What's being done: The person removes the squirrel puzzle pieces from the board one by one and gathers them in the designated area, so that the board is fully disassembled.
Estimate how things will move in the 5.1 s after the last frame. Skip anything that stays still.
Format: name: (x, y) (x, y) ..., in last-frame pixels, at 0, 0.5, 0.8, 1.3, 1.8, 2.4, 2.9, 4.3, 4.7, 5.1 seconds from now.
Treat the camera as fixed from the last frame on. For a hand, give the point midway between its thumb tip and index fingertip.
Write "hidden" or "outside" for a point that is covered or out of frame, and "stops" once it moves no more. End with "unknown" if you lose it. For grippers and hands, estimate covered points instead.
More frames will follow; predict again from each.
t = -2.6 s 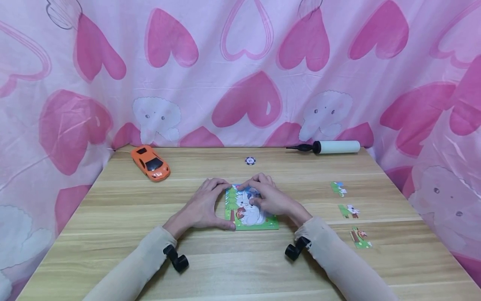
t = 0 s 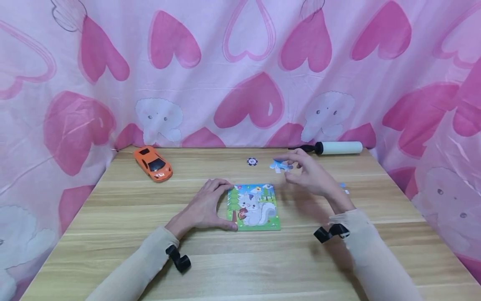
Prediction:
blue sky puzzle piece with squirrel ear: (280, 166) (308, 162) (317, 164) (317, 177) (313, 188) stops
right hand: (282, 168) (308, 163) (318, 166) (318, 178) (315, 188) (313, 189) (313, 188) (264, 174) (256, 186) (252, 199)

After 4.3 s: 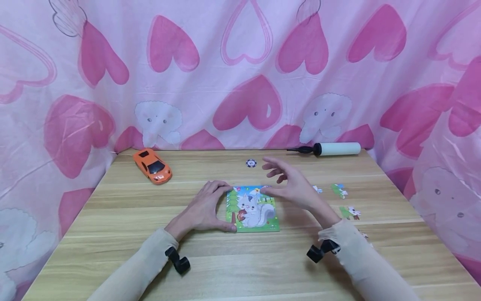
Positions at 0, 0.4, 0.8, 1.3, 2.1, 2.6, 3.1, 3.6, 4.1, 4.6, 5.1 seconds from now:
white squirrel face puzzle piece: (252, 206) (252, 206) (252, 206) (252, 205) (252, 205) (253, 205) (253, 203) (256, 194) (266, 185) (289, 174) (306, 175)
right hand: (262, 175) (254, 188) (251, 200) (249, 208) (249, 208) (251, 206) (252, 203) (258, 192) (268, 183) (292, 174) (309, 175)

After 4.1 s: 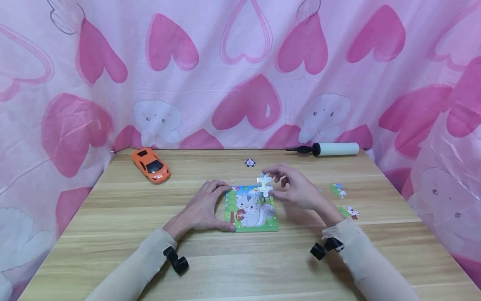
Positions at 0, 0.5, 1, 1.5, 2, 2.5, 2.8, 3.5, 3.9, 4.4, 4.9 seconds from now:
white squirrel face puzzle piece: (265, 185) (288, 174) (305, 175) (317, 187) (319, 205) (317, 210) stops
right hand: (267, 183) (291, 174) (308, 174) (321, 185) (322, 203) (318, 208) (318, 208) (318, 208) (323, 196) (318, 188) (291, 177)

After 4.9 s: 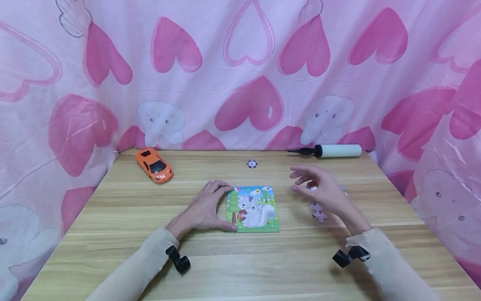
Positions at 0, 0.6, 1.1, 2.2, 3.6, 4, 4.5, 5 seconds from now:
white squirrel body puzzle piece: (254, 222) (254, 222) (254, 222) (253, 220) (254, 220) (255, 216) (264, 201) (280, 185)
right hand: (293, 178) (264, 178) (258, 195) (251, 221) (250, 222) (251, 219) (262, 204) (277, 187)

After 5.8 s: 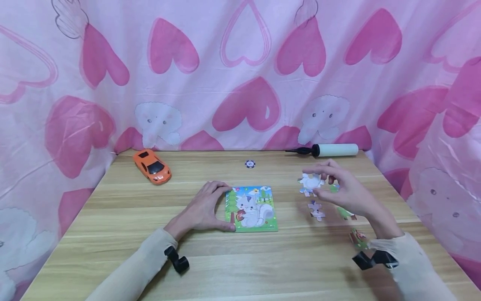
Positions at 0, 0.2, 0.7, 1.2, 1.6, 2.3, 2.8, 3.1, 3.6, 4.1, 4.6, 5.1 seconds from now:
white squirrel body puzzle piece: (312, 181) (318, 186) (325, 213) (327, 230) (327, 234) (327, 235) (325, 234) (325, 234) (325, 234) (325, 234) hidden hidden
right hand: (310, 183) (317, 187) (325, 214) (326, 233) (326, 236) (326, 235) (323, 223) (322, 202) (294, 175) (271, 165) (267, 174) (263, 181)

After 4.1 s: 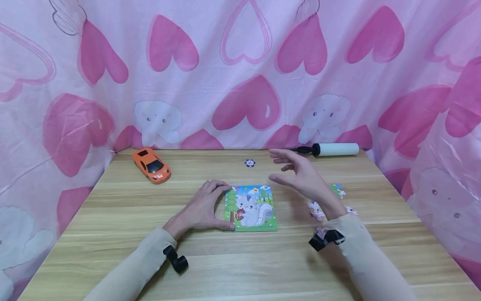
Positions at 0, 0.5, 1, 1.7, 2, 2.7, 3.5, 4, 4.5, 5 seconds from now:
right hand: (271, 164) (267, 174) (263, 181) (261, 186) (261, 187) (259, 195) (259, 200) (258, 194) (262, 193) (268, 186)

